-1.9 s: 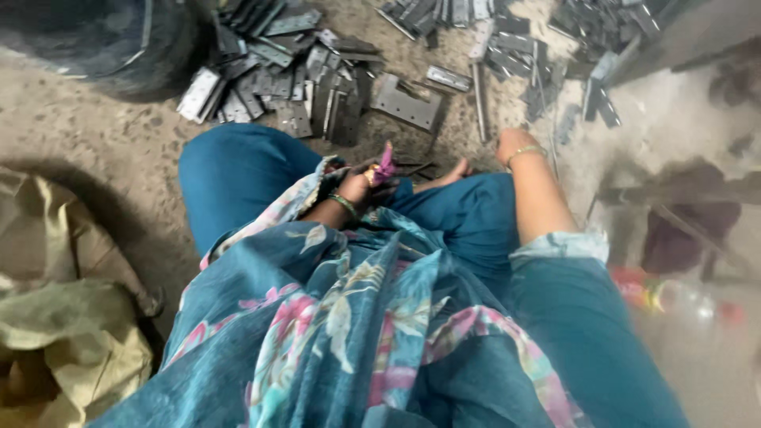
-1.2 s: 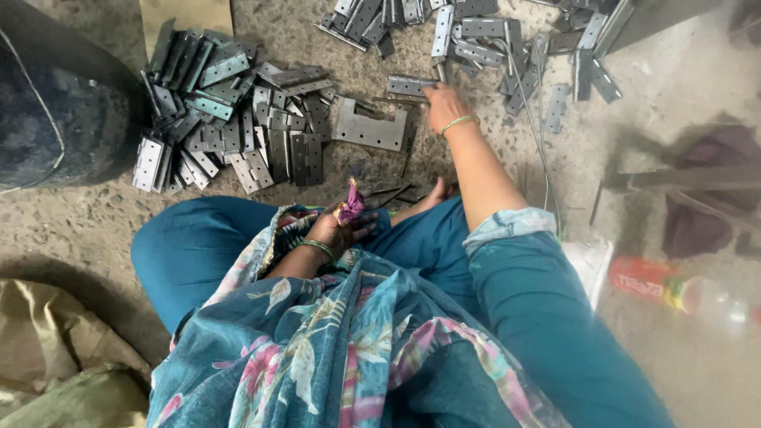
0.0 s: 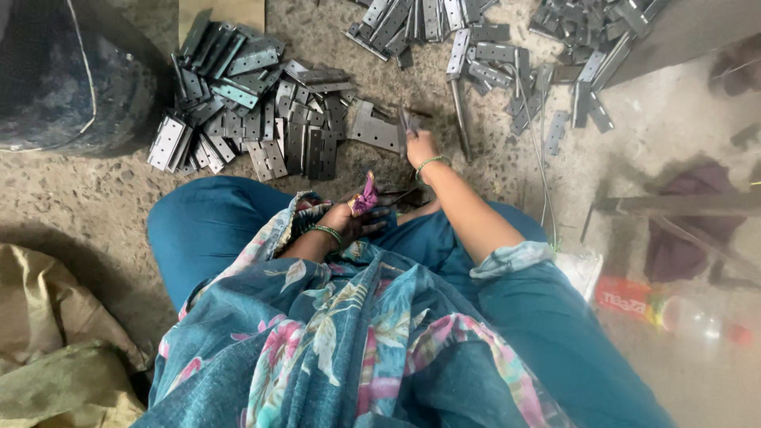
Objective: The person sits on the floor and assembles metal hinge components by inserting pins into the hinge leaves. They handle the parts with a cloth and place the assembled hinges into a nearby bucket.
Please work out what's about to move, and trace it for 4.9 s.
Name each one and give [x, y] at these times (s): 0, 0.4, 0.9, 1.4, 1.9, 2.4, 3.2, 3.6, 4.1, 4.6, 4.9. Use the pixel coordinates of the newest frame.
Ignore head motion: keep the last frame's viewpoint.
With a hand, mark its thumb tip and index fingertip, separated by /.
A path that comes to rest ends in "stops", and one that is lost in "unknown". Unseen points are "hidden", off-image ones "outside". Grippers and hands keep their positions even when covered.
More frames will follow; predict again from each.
steel butt hinge: [405, 122] [402, 129] [369, 129] [347, 160] [354, 161] [357, 171] [399, 124] [390, 132] [345, 161] [198, 101] [198, 72]
bent wire hook: [536, 149] [536, 149] [536, 149] [536, 149] [536, 149] [536, 149] [536, 149] [536, 149] [536, 149] [547, 147] [550, 158]
left hand: [366, 196]/[377, 189] [369, 191]/[379, 182] [333, 153]/[332, 127] [337, 147]/[333, 132] [339, 163]/[337, 144] [348, 171]/[345, 150] [344, 169]/[338, 153] [339, 173]/[336, 153] [328, 171]/[329, 153] [207, 105]/[218, 96] [238, 123]/[230, 104]
right hand: [404, 121]/[408, 131] [400, 123]/[396, 142] [374, 135]/[378, 151] [357, 162]/[362, 152] [371, 155]/[374, 152] [370, 173]/[372, 148] [402, 140]/[387, 100] [397, 145]/[378, 109] [357, 159]/[346, 138] [495, 135]/[522, 123] [520, 160]/[534, 158]

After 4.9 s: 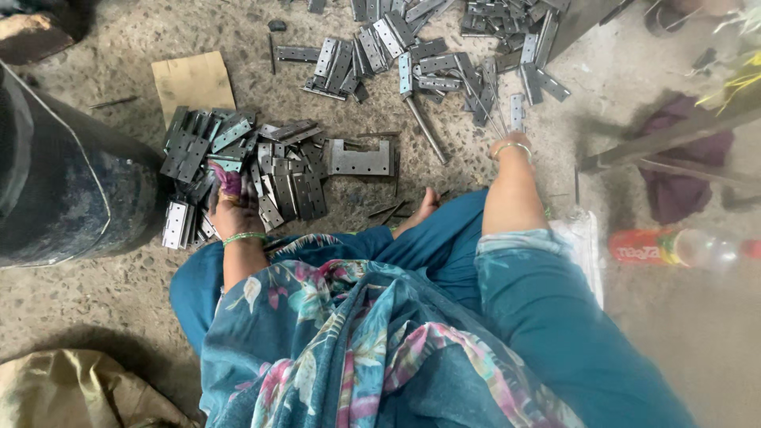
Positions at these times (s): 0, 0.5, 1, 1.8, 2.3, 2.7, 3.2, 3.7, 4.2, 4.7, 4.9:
bent wire hook: [509, 137] [507, 77] [444, 64] [441, 76] [477, 83] [428, 83] [417, 91] [332, 77] [414, 111] [392, 79] [374, 80]
folded steel hinge: hidden hidden hidden hidden hidden hidden [311, 105] [311, 105] [283, 133] stops
left hand: [228, 190]/[218, 176] [240, 201]/[229, 180] [272, 187]/[262, 174] [278, 190]/[272, 177] [286, 186]/[278, 174] [283, 187]/[278, 173] [294, 183]/[288, 173] [293, 184]/[288, 172] [296, 185]/[290, 175] [298, 186]/[292, 175] [291, 185]/[286, 178]
right hand: [491, 148]/[504, 142] [517, 111]/[526, 95] [468, 91]/[472, 74] [466, 100]/[458, 84] [515, 112]/[506, 93] [449, 101]/[443, 83] [469, 115]/[452, 96] [375, 88]/[361, 75] [485, 123]/[460, 108] [450, 97]/[430, 79] [430, 95]/[409, 77]

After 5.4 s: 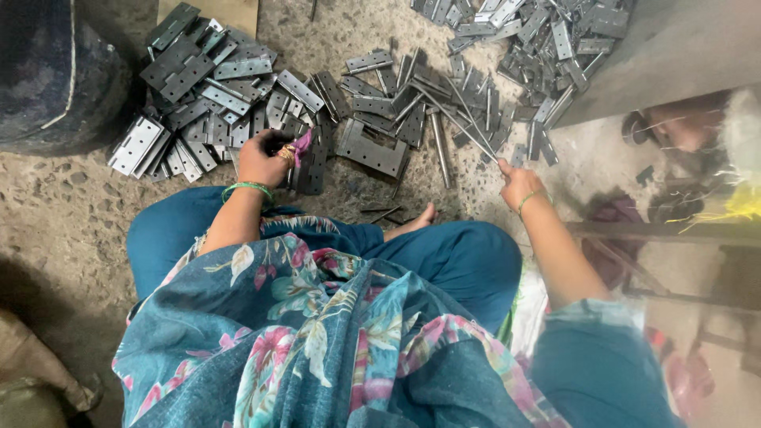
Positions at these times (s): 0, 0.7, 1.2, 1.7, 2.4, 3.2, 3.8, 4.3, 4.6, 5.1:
bent wire hook: [476, 137] [511, 126] [499, 147] [535, 165] [540, 206] [514, 204] [550, 163] [519, 197] [550, 183] [547, 179]
left hand: [294, 150]/[291, 137] [288, 145]/[284, 132] [290, 150]/[286, 136] [287, 150]/[284, 136] [275, 153]/[276, 138] [275, 153]/[276, 140] [278, 156]/[276, 140] stops
right hand: [507, 183]/[497, 161] [516, 152]/[517, 139] [506, 187]/[504, 166] [534, 196]/[537, 183] [542, 230]/[543, 216] [515, 224]/[518, 213] [545, 182]/[549, 173] [520, 219]/[522, 206] [546, 204]/[551, 197] [543, 204]/[546, 197]

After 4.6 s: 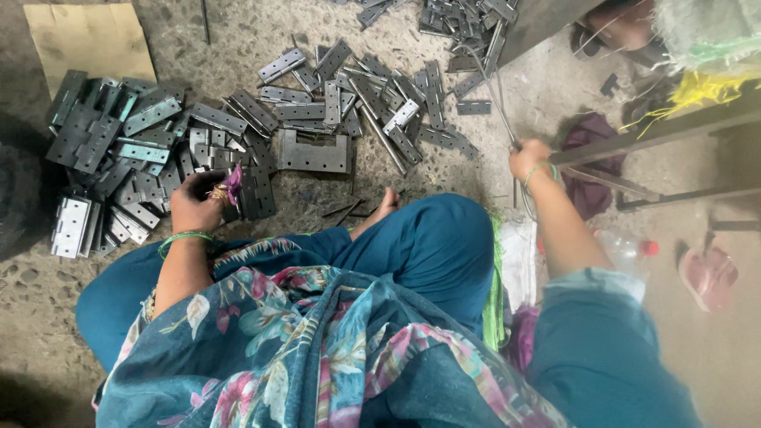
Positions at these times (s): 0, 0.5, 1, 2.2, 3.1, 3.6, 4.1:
bent wire hook: [507, 125] [503, 122] [536, 153] [528, 102] [523, 153] [483, 131] [502, 131]
right hand: [508, 148]/[512, 139] [506, 148]/[508, 140] [539, 187]/[541, 180] [522, 122]/[531, 114] [522, 180]/[520, 178] [494, 161]/[490, 153] [502, 146]/[503, 152]

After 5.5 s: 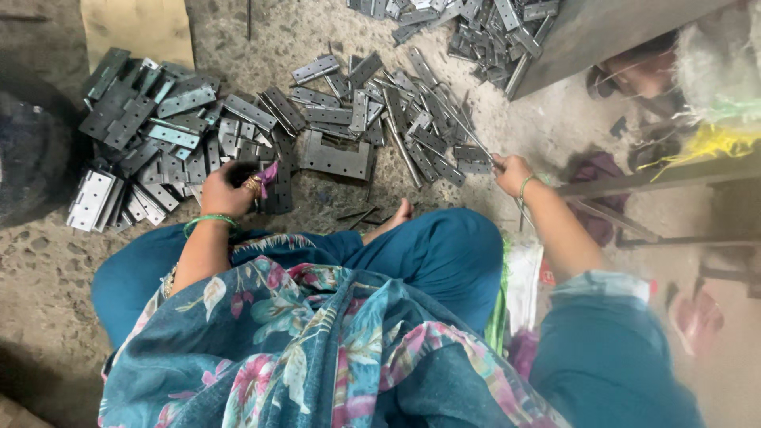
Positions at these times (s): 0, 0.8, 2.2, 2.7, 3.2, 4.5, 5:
bent wire hook: [478, 140] [535, 187] [516, 187] stops
steel butt hinge: hidden hidden [434, 166] [451, 144] [354, 131] [317, 158] [299, 179]
left hand: [255, 180]/[253, 166] [247, 190]/[244, 173] [256, 181]/[253, 168] [266, 175]/[254, 164] [263, 181]/[257, 170] [283, 183]/[271, 160] [296, 178]/[279, 158]
right hand: [490, 166]/[488, 154] [538, 222]/[542, 201] [438, 187]/[444, 163] [445, 134]/[443, 133] [355, 142]/[346, 151] [326, 170]/[331, 172] [321, 178]/[314, 181]

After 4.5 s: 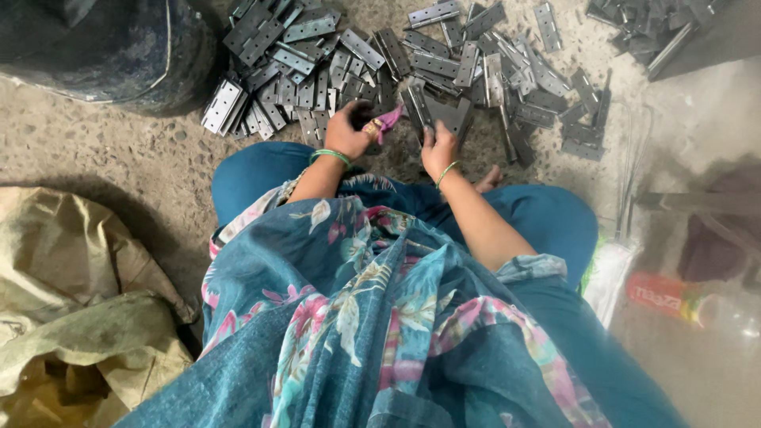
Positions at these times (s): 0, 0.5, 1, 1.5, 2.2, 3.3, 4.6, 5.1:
steel butt hinge: [417, 109] [396, 126] [442, 119] [375, 55] [328, 44] stops
steel butt hinge: [518, 143] [518, 143] [518, 143] [518, 143] [514, 124] [446, 112] [391, 114] hidden
left hand: [382, 125]/[375, 101] [395, 123]/[383, 100] [379, 119]/[377, 88] [374, 141]/[379, 122] [367, 132]/[369, 116] [378, 119]/[378, 104] [388, 119]/[380, 101] [376, 122]/[378, 93]
right hand: [424, 122]/[429, 126] [417, 129]/[410, 132] [452, 116]/[455, 116] [408, 61]/[414, 44] [505, 147]/[520, 136] [450, 95]/[445, 104] [405, 144]/[405, 130] [486, 81]/[492, 77]

